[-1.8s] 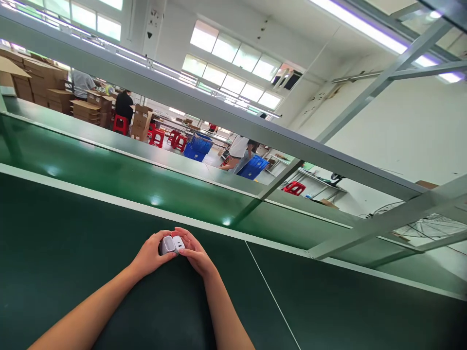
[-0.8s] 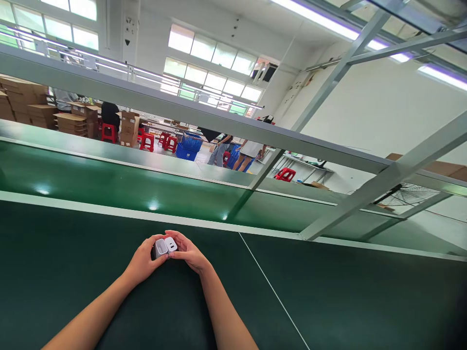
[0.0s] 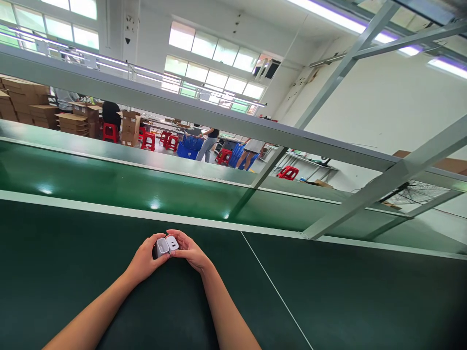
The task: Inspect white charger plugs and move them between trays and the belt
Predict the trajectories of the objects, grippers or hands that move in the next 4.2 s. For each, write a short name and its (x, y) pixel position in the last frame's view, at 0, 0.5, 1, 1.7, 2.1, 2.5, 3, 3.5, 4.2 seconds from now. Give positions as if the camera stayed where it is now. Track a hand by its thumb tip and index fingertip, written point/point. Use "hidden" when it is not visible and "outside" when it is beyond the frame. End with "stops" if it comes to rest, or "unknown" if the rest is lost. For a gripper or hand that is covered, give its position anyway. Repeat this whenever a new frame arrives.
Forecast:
left hand: (168, 254)/(165, 237) (168, 253)/(166, 237) (168, 253)/(167, 239) (168, 255)/(166, 238) (168, 256)/(166, 243) (165, 248)/(161, 235) (166, 247)/(159, 234) (165, 244)/(158, 233) (164, 258)/(163, 242)

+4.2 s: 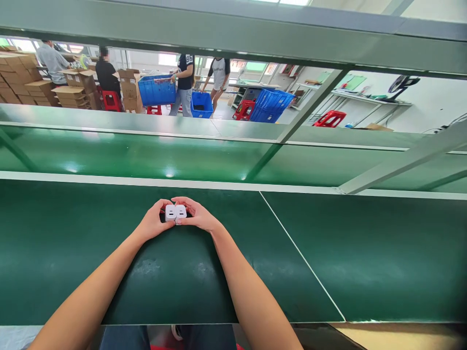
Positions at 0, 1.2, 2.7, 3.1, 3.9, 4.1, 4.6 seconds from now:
white charger plug: (171, 213) (170, 216) (174, 222) stops
white charger plug: (181, 213) (181, 216) (187, 221) (188, 222) (185, 216) stops
left hand: (174, 222)/(173, 208) (181, 226)/(177, 210) (184, 229)/(183, 212) (185, 230)/(184, 212) (180, 221)/(181, 208) (180, 221)/(181, 207) (182, 224)/(182, 209)
right hand: (177, 224)/(172, 201) (184, 224)/(176, 201) (190, 212)/(180, 199) (191, 212)/(179, 200) (179, 227)/(171, 206) stops

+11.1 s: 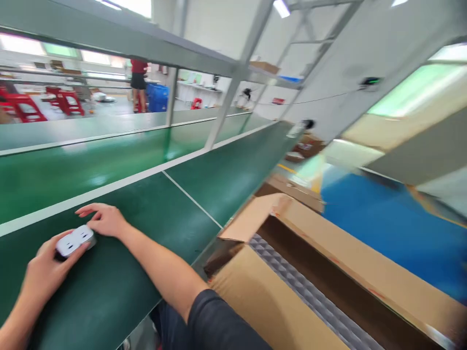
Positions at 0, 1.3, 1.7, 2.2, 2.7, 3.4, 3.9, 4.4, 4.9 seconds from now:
white charger plug: (69, 245) (76, 256) (77, 257) (76, 257) (79, 258) (79, 258) (80, 258) (78, 257) (37, 252)
white charger plug: (84, 235) (92, 244) (93, 246) (93, 246) (95, 247) (95, 249) (96, 249) (94, 248) (42, 236)
left hand: (86, 243)/(76, 236) (91, 257)/(84, 237) (92, 258)/(86, 237) (93, 258)/(88, 239) (94, 260)/(89, 240) (94, 261)/(89, 240) (94, 261)/(89, 243) (94, 261)/(89, 243) (20, 240)/(41, 237)
right hand: (90, 225)/(77, 215) (91, 227)/(80, 219) (92, 228)/(78, 221) (95, 228)/(78, 222) (94, 228)/(77, 222) (91, 228)/(78, 220) (87, 230)/(77, 220) (87, 226)/(78, 219) (60, 244)/(59, 235)

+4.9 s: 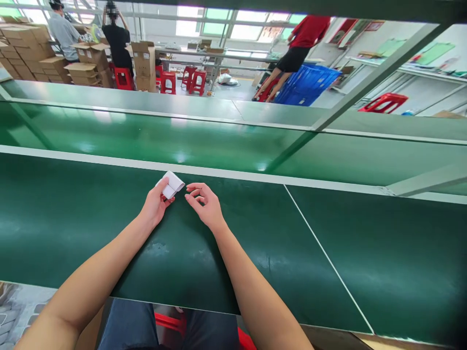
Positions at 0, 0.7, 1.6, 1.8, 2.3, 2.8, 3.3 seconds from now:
white charger plug: (169, 191) (144, 236) hidden hidden hidden hidden hidden
white charger plug: (174, 182) (146, 224) (62, 298) (60, 297) hidden hidden hidden
left hand: (168, 177)/(171, 181) (138, 234)/(138, 218) outside outside outside outside unknown
right hand: (185, 196)/(184, 188) (144, 241)/(148, 245) (57, 300)/(64, 291) (58, 300)/(65, 291) outside unknown

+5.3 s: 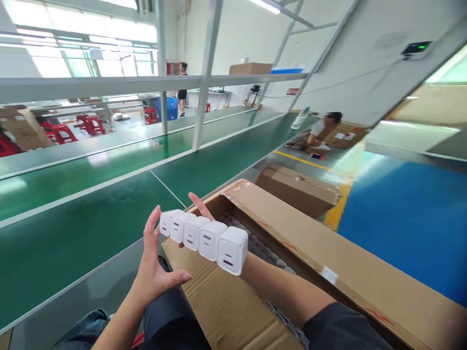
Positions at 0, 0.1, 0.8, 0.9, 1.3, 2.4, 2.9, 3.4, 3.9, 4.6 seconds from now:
row of five white charger plugs: hidden (194, 241) (181, 249) (183, 247) (190, 245) (186, 240) (189, 242) (189, 244) (182, 244) hidden
left hand: (189, 270)/(161, 214) (188, 270)/(156, 214) (165, 263)/(155, 236) (166, 261)/(156, 235) (167, 261)/(156, 234) (159, 261)/(162, 255) (175, 261)/(174, 241) (178, 264)/(182, 246) (185, 273)/(188, 254) outside/(76, 333)

